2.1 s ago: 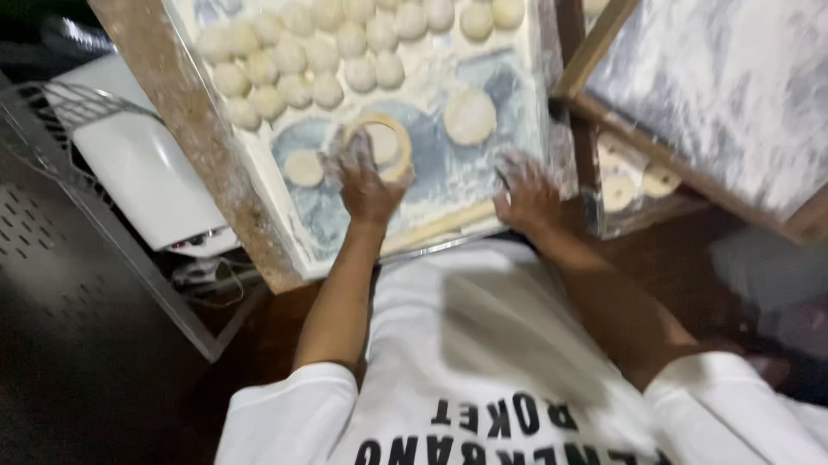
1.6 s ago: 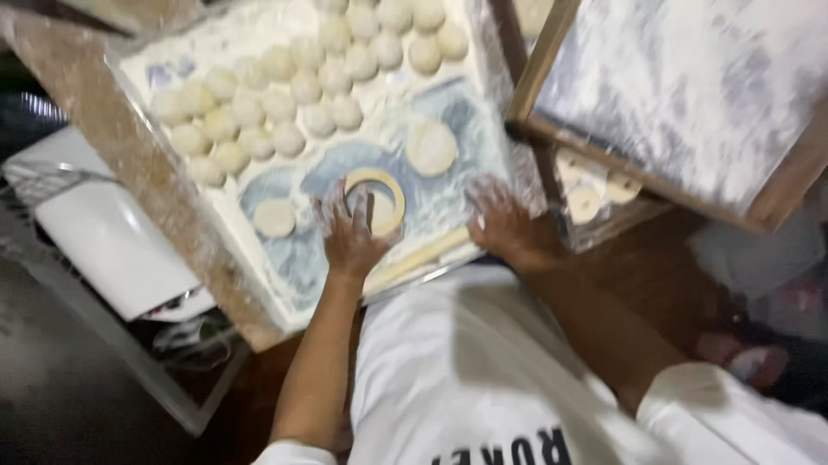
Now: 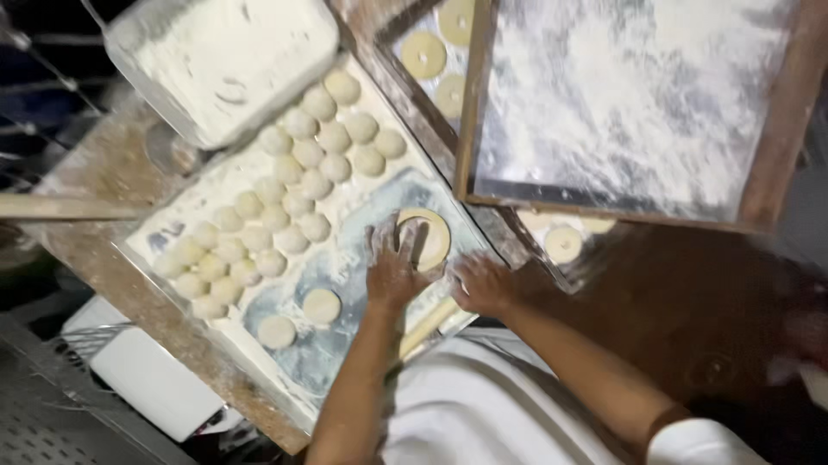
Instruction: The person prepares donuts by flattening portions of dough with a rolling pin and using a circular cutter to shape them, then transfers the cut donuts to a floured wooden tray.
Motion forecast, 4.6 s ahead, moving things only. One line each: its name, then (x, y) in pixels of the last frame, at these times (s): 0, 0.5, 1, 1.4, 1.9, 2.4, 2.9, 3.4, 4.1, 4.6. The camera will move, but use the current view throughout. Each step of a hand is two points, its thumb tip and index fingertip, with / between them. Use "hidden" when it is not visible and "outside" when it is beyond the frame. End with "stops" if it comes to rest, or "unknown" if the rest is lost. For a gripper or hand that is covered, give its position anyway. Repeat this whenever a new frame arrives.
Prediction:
wooden ring cutter: (419, 239) (391, 225) (417, 244) (410, 246) (393, 232) (361, 262) (345, 278) (352, 284) (314, 358) (321, 352)
flat round donut dough: (422, 240) (388, 225) (426, 250) (416, 252) (390, 229) (403, 213) stops
flat round donut dough: (321, 306) (321, 306) (321, 306) (321, 306) (321, 306) (321, 306) (348, 281) (356, 272) (365, 253) (365, 253)
left hand: (448, 265)/(419, 219) (424, 243)/(377, 210) (442, 273)/(412, 227) (436, 272)/(400, 228) (428, 250)/(369, 216) (402, 272)/(324, 256) (386, 294)/(335, 265) (388, 298)/(318, 278) (339, 349)/(337, 335) (265, 339)/(275, 330)
right hand: (453, 277)/(453, 269) (460, 273)/(464, 265) (450, 277)/(452, 267) (453, 283)/(454, 271) (461, 270)/(460, 253) (456, 295)/(460, 290) (442, 327)/(440, 316) (441, 296)/(439, 278) (356, 332)/(349, 311) (391, 308)/(379, 293)

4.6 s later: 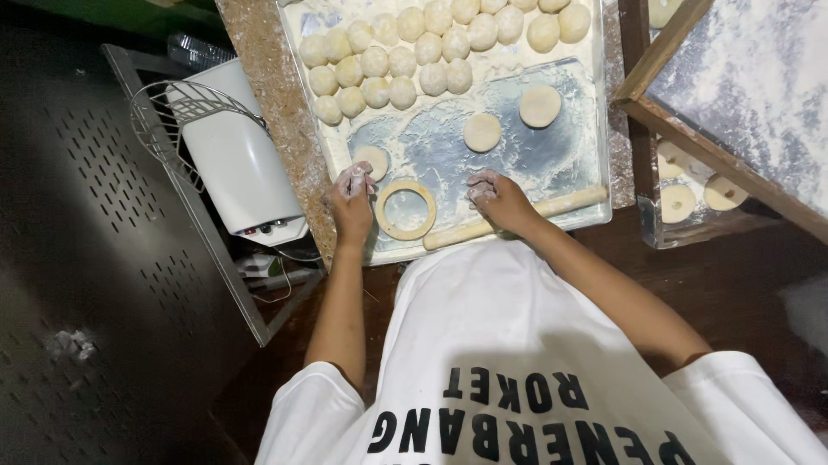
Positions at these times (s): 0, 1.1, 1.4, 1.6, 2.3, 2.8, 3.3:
flat round donut dough: (540, 106) (540, 106) (540, 106) (540, 106) (540, 106) (540, 106) (531, 137)
flat round donut dough: (481, 132) (481, 132) (481, 132) (481, 132) (496, 133) (507, 133) (479, 132)
small metal cone hole cutter: (354, 182) (472, 137) (476, 140) (473, 141) (542, 109) hidden hidden
left hand: (358, 171)/(368, 169) (482, 129)/(490, 128) (484, 131)/(491, 135) (480, 132)/(490, 136) (556, 97)/(559, 105) (540, 125)/(543, 133) (488, 144)/(487, 108)
right hand: (472, 200)/(465, 182) (530, 196)/(540, 195) (532, 196)/(541, 195) (532, 196)/(540, 195) (539, 194)/(545, 193) (551, 124)/(569, 112) (527, 140)/(539, 117)

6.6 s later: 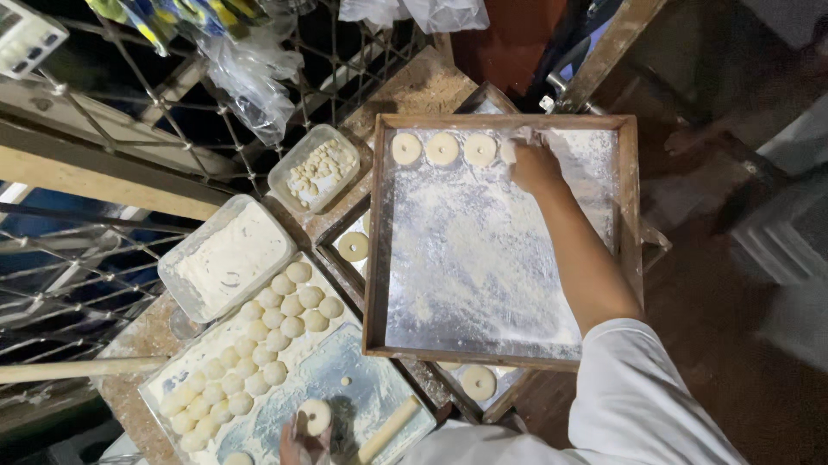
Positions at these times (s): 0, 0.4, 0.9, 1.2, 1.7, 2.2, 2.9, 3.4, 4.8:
flat round donut dough: (314, 416) (405, 311) (556, 173) (554, 142) (552, 140) (551, 149) stops
flat round donut dough: (238, 460) (238, 460) (238, 460) (238, 460) (238, 460) (238, 460) (244, 461) (260, 447) outside
left hand: (287, 412)/(300, 405) (363, 323)/(379, 293) (332, 374)/(345, 349) (306, 390)/(320, 365) (305, 395)/(315, 370) (246, 444)/(241, 428) outside/(241, 456) (259, 451)/(251, 419) outside/(259, 451)
right hand: (510, 165)/(514, 136) (451, 247)/(414, 254) (578, 158)/(566, 156) (569, 131)/(564, 130) (541, 157)/(554, 129) (518, 184)/(527, 153) (325, 421)/(317, 393) (330, 416)/(322, 409) (297, 179)/(276, 162)

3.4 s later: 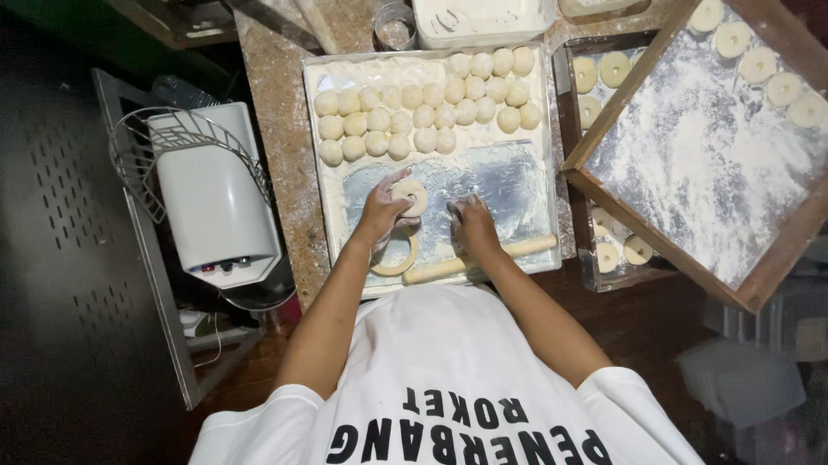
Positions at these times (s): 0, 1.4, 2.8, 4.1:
flat round donut dough: (408, 198) (393, 216) (819, 133) outside
left hand: (411, 200)/(402, 170) (375, 209)/(388, 204) (575, 153)/(548, 137) (501, 155)/(476, 141)
right hand: (455, 216)/(448, 206) outside (826, 138)/(824, 134) (808, 131)/outside

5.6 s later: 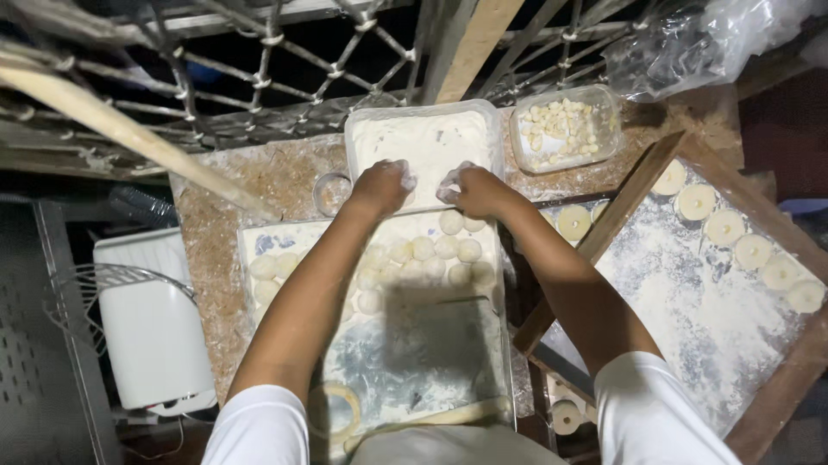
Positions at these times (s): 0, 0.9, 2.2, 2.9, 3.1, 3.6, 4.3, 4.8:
round dough ball: (399, 180) (384, 243) (411, 337) (411, 337) (411, 337) (411, 337) (402, 336) (391, 363)
round dough ball: (454, 187) (460, 236) (448, 332) (451, 330) (452, 329) (455, 327) (448, 337) (448, 337)
round dough ball: (450, 221) hidden (415, 185) (418, 179) (404, 186) (366, 318) (357, 363) (353, 365)
left hand: (409, 194)/(406, 178) (392, 240)/(393, 225) (435, 196)/(418, 166) (414, 191)/(422, 172) (411, 195)/(412, 181) (388, 315)/(375, 296) (362, 389)/(341, 353) (357, 397)/(351, 353)
right hand: (449, 196)/(453, 183) (447, 244)/(457, 230) (431, 357)/(440, 326) (428, 349)/(435, 319) (435, 347)/(443, 319) (435, 342)/(452, 325) (400, 348)/(400, 318) (405, 374)/(391, 342)

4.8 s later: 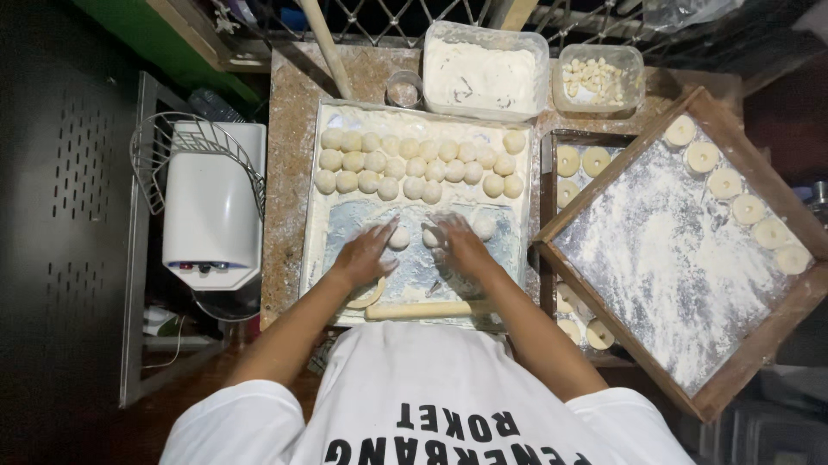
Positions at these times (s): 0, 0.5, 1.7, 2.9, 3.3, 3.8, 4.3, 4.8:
round dough ball: (483, 227) (478, 228) (469, 243) stops
round dough ball: (397, 236) (400, 237) hidden (382, 236) (378, 233) (378, 233) (383, 235) (383, 219)
left hand: (396, 262)/(399, 222) (407, 252)/(409, 218) (413, 246)/(425, 223) (378, 247)/(391, 222) (421, 251)/(433, 231) (424, 250)/(436, 231) (384, 248)/(392, 223) (395, 212)/(398, 202)
right hand: (441, 252)/(435, 220) (458, 253)/(457, 223) (469, 257)/(468, 236) (466, 258)/(461, 230) (465, 261)/(461, 230) (467, 259)/(460, 231) (461, 257)/(458, 232) (479, 250)/(482, 223)

